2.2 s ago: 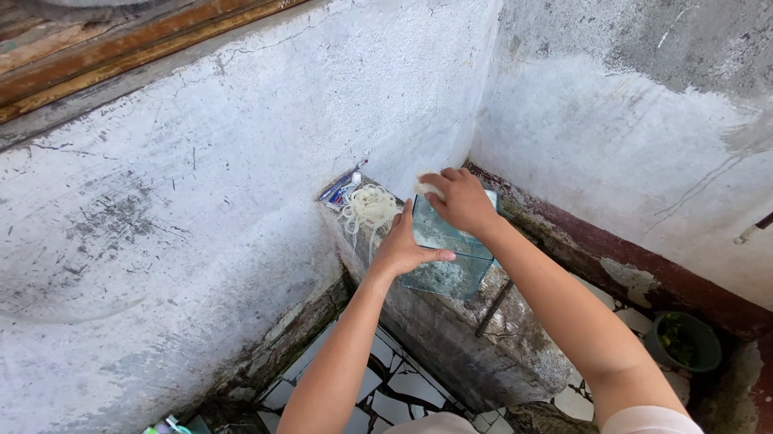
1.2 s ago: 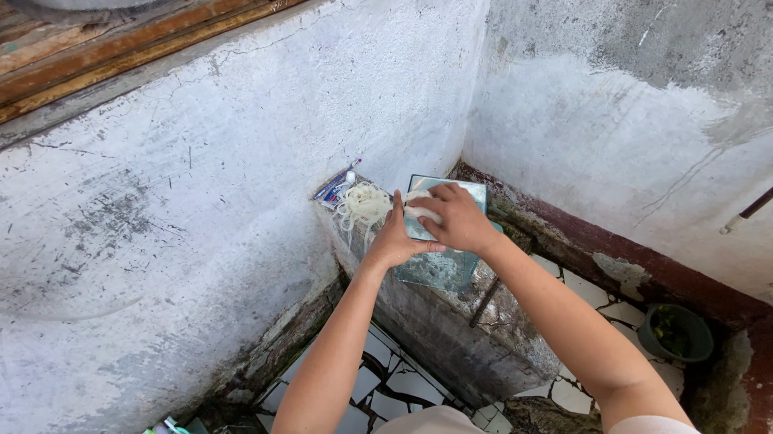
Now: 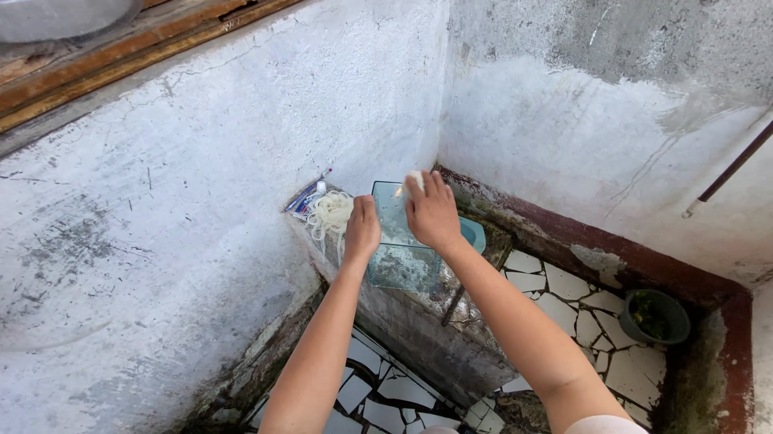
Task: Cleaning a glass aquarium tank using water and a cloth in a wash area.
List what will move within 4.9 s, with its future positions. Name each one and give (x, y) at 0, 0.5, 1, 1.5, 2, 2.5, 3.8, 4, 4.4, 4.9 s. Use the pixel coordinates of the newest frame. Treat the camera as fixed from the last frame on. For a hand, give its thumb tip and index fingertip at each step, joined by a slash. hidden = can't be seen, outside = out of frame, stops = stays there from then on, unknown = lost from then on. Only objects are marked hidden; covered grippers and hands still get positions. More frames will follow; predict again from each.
white cleaning cloth: (415, 181) (426, 177) (390, 200) (441, 177) (474, 210) (464, 222) (463, 225) (457, 225) (459, 230) (453, 257)
left hand: (367, 196)/(371, 198) (367, 192)/(371, 190) (373, 199)/(374, 190) (382, 202)/(376, 189) (380, 198)/(376, 185) (377, 205)/(371, 194) (376, 209)/(370, 198) stops
right hand: (413, 199)/(415, 174) (403, 201)/(416, 172) (400, 218)/(378, 202) (436, 191)/(440, 172) (486, 200)/(501, 183) (456, 218)/(466, 196) (468, 218)/(471, 200) (460, 215)/(462, 195) (463, 226)/(466, 207) (450, 248)/(455, 231)

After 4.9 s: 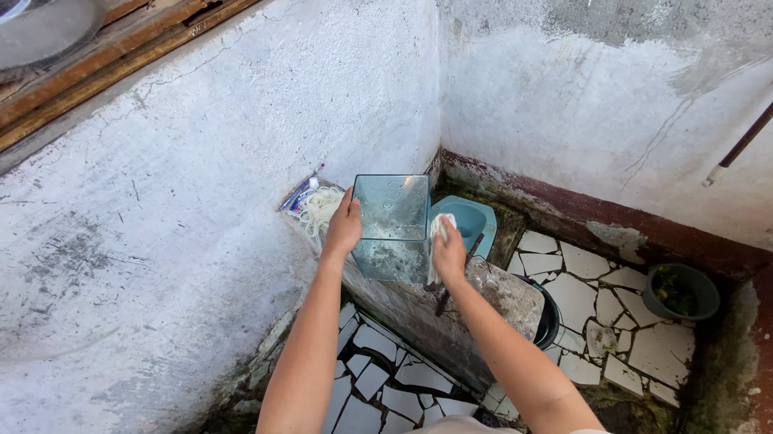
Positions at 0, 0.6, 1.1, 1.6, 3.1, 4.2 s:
white cleaning cloth: (440, 240) (436, 228) (438, 213) (432, 203) (433, 248) (508, 153)
right hand: (437, 232)/(442, 214) (438, 224)/(440, 204) (437, 219)/(439, 197) (436, 209)/(436, 183) (440, 236)/(451, 220) (533, 138)/(543, 110)

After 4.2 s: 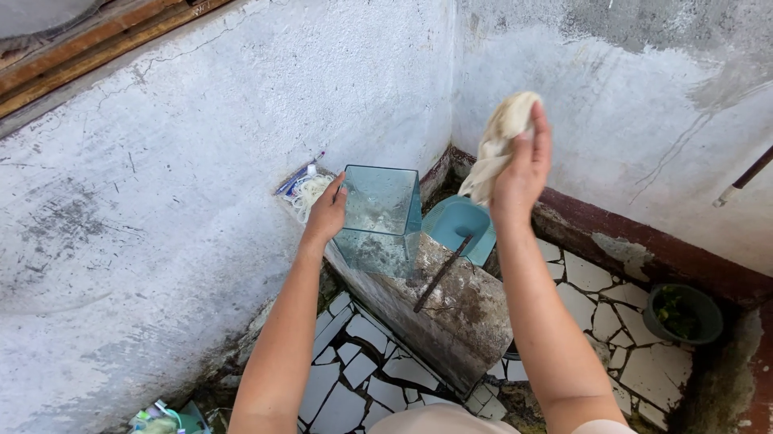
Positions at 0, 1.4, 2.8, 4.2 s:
small glass aquarium tank: (379, 218) (379, 222) (385, 212) (352, 224)
white cleaning cloth: (501, 142) (421, 172) (428, 205) (403, 165)
left hand: (345, 189)/(344, 172) (345, 194)/(345, 178) (361, 163)/(355, 148) (312, 211)/(291, 200)
right hand: (527, 127)/(540, 98) (412, 168)/(429, 142) (425, 187)/(430, 174) (404, 153)/(409, 139)

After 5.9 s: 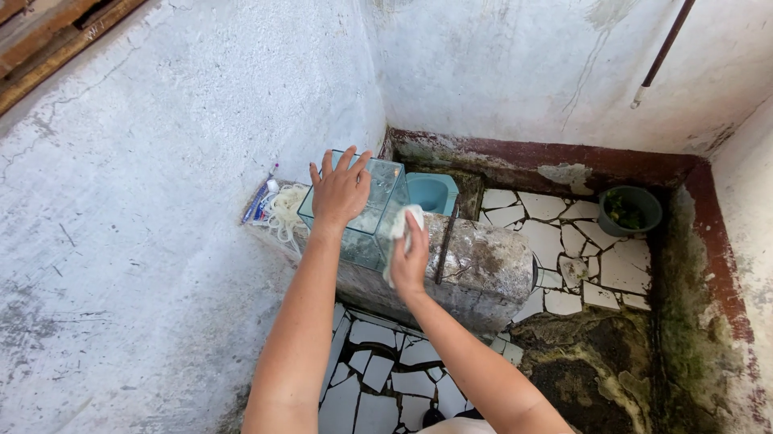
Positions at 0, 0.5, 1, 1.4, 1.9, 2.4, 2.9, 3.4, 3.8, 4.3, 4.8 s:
small glass aquarium tank: (359, 209) (357, 211) (356, 221) (356, 223) (353, 228) (348, 227) (346, 213) (345, 217) (330, 229) (334, 227) (323, 222)
white cleaning cloth: (403, 231) (413, 189) (417, 190) (405, 224) (404, 209) (402, 216) (407, 190) (409, 199) (354, 177) (311, 195) (352, 145)
left hand: (361, 171)/(366, 152) (364, 172)/(369, 151) (362, 173)/(363, 150) (360, 173)/(358, 150) (361, 174)/(357, 151) (363, 173)/(359, 149) (364, 161)/(362, 137) (350, 155)/(352, 141) (304, 174)/(304, 158) (296, 200)/(301, 191) (288, 198)/(296, 189)
right hand: (399, 235)/(406, 210) (408, 191)/(422, 168) (416, 189)/(427, 166) (407, 217)/(413, 199) (403, 210)/(410, 189) (398, 222)/(406, 196) (403, 198)/(414, 168) (411, 199)/(423, 174) (360, 194)/(346, 173) (322, 216)/(301, 204) (356, 152)/(352, 129)

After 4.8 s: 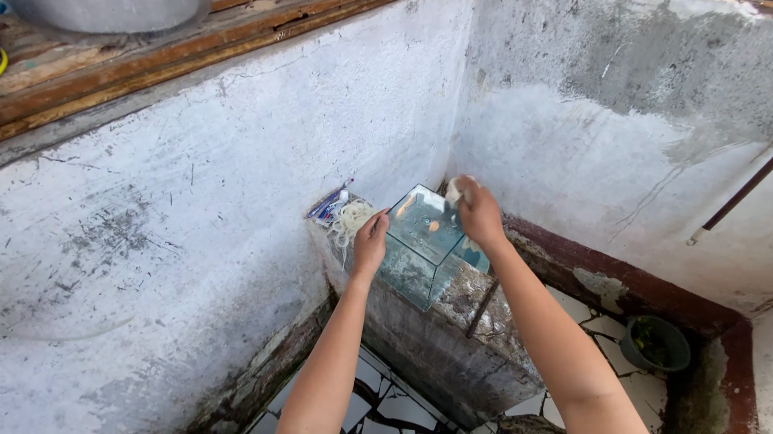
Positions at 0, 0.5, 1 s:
small glass aquarium tank: (420, 245) (402, 271) (402, 271)
white cleaning cloth: (454, 190) (397, 199) (323, 216)
left hand: (386, 216)/(390, 211) (378, 203)/(363, 177) (314, 214)/(309, 213)
right hand: (456, 198)/(458, 178) (399, 209)/(404, 174) (369, 242)/(375, 216)

